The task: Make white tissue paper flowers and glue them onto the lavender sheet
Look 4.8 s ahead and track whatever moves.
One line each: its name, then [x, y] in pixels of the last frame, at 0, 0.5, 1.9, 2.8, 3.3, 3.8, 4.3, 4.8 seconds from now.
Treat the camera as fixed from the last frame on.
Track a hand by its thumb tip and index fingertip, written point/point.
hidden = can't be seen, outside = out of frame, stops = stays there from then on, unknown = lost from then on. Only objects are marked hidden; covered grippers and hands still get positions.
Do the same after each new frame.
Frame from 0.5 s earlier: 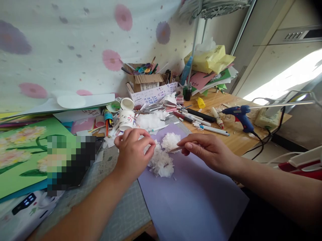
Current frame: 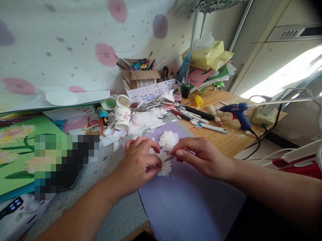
small white tissue paper piece: [162, 157] [160, 164] hidden hidden hidden hidden hidden hidden
left hand: [157, 164]/[159, 170] [158, 165]/[161, 163] [144, 125]/[143, 125] [144, 127]/[144, 123] [148, 125]/[145, 123] [146, 126]/[143, 125] [140, 140]/[142, 142] [135, 139]/[139, 136]
right hand: [177, 153]/[172, 157] [163, 165]/[165, 171] [182, 157]/[172, 160] [178, 157]/[169, 159] [178, 156]/[170, 159] [181, 156]/[172, 159] [182, 156]/[173, 159] [179, 157]/[170, 159]

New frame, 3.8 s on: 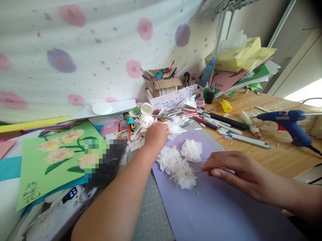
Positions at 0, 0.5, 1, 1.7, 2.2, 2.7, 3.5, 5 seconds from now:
thin wooden stick: [202, 171] [204, 172] [200, 171] [201, 171] [202, 171] [204, 172] [211, 156] [213, 161]
small white tissue paper piece: hidden [166, 144] [162, 143] [161, 144] [163, 142] [162, 141] [180, 161] [179, 163]
left hand: [169, 133]/[166, 132] [164, 147]/[166, 150] [159, 146]/[163, 144] [163, 146]/[159, 146] [160, 144]/[162, 143] [161, 142]/[161, 142] [177, 159]/[178, 162] [175, 160]/[180, 163]
right hand: [213, 173]/[202, 175] [214, 174]/[203, 175] [210, 173]/[199, 174] [211, 173]/[201, 173] [213, 173]/[202, 173] [215, 176]/[204, 175] [215, 157]/[209, 155] [216, 160]/[210, 161]

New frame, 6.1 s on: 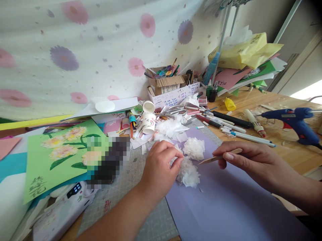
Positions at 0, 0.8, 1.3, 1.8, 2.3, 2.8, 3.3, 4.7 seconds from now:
thin wooden stick: [219, 157] [223, 159] [220, 158] [221, 156] [204, 169] [198, 173] [202, 172] hidden
small white tissue paper piece: [182, 160] [183, 160] [182, 159] [180, 159] [179, 158] [180, 158] [181, 159] [189, 165]
left hand: [177, 158]/[182, 159] [177, 159]/[181, 161] [177, 157]/[180, 160] [177, 158]/[180, 161] [175, 154]/[177, 158] [176, 154]/[178, 159] [176, 155]/[178, 160] [181, 172]/[187, 174]
right hand: [222, 156]/[215, 157] [225, 157]/[218, 158] [222, 157]/[215, 157] [225, 156]/[218, 158] [210, 170]/[202, 171] [206, 176]/[199, 178] [211, 177]/[203, 176] [197, 171]/[198, 177]

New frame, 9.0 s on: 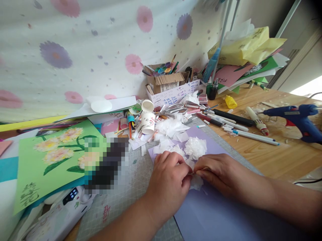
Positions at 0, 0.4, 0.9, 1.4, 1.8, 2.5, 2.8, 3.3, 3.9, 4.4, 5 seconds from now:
thin wooden stick: hidden hidden hidden [200, 173] [214, 168] [213, 163] stops
small white tissue paper piece: [191, 165] [191, 166] [191, 166] [193, 170] [195, 174] [200, 175] stops
left hand: [188, 175]/[190, 178] [187, 174]/[190, 179] [187, 174]/[189, 178] [185, 174]/[188, 178] [187, 175]/[191, 174] [188, 177]/[197, 180] [189, 179]/[197, 182] [189, 179]/[193, 181] [189, 180]/[193, 182] [189, 179]/[196, 178] [188, 179]/[196, 180]
right hand: [197, 173]/[199, 180] [198, 173]/[200, 180] [199, 175]/[200, 182] [205, 173]/[201, 177] [221, 170]/[213, 171] [221, 163]/[212, 167] [218, 161]/[210, 165] stops

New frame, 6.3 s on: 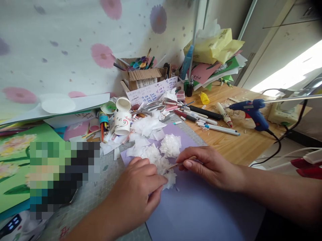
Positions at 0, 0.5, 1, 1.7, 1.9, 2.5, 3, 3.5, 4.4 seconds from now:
thin wooden stick: [179, 164] [174, 173] [176, 176] [182, 175] [185, 172] [172, 170] [166, 168] stops
small white tissue paper piece: [158, 135] [158, 135] [160, 133] [168, 165] [171, 170] [166, 170] [163, 166] stops
left hand: [159, 184]/[166, 189] [153, 172]/[160, 177] [154, 140]/[159, 139] [159, 170]/[164, 174] [161, 173]/[166, 177] [159, 173]/[162, 178] stops
right hand: [184, 164]/[179, 166] [184, 175]/[176, 176] [184, 179]/[175, 181] [186, 180]/[178, 180] [191, 172]/[184, 174] [177, 168]/[176, 174] [168, 168]/[172, 175] [168, 168]/[171, 175] [171, 163]/[172, 169]

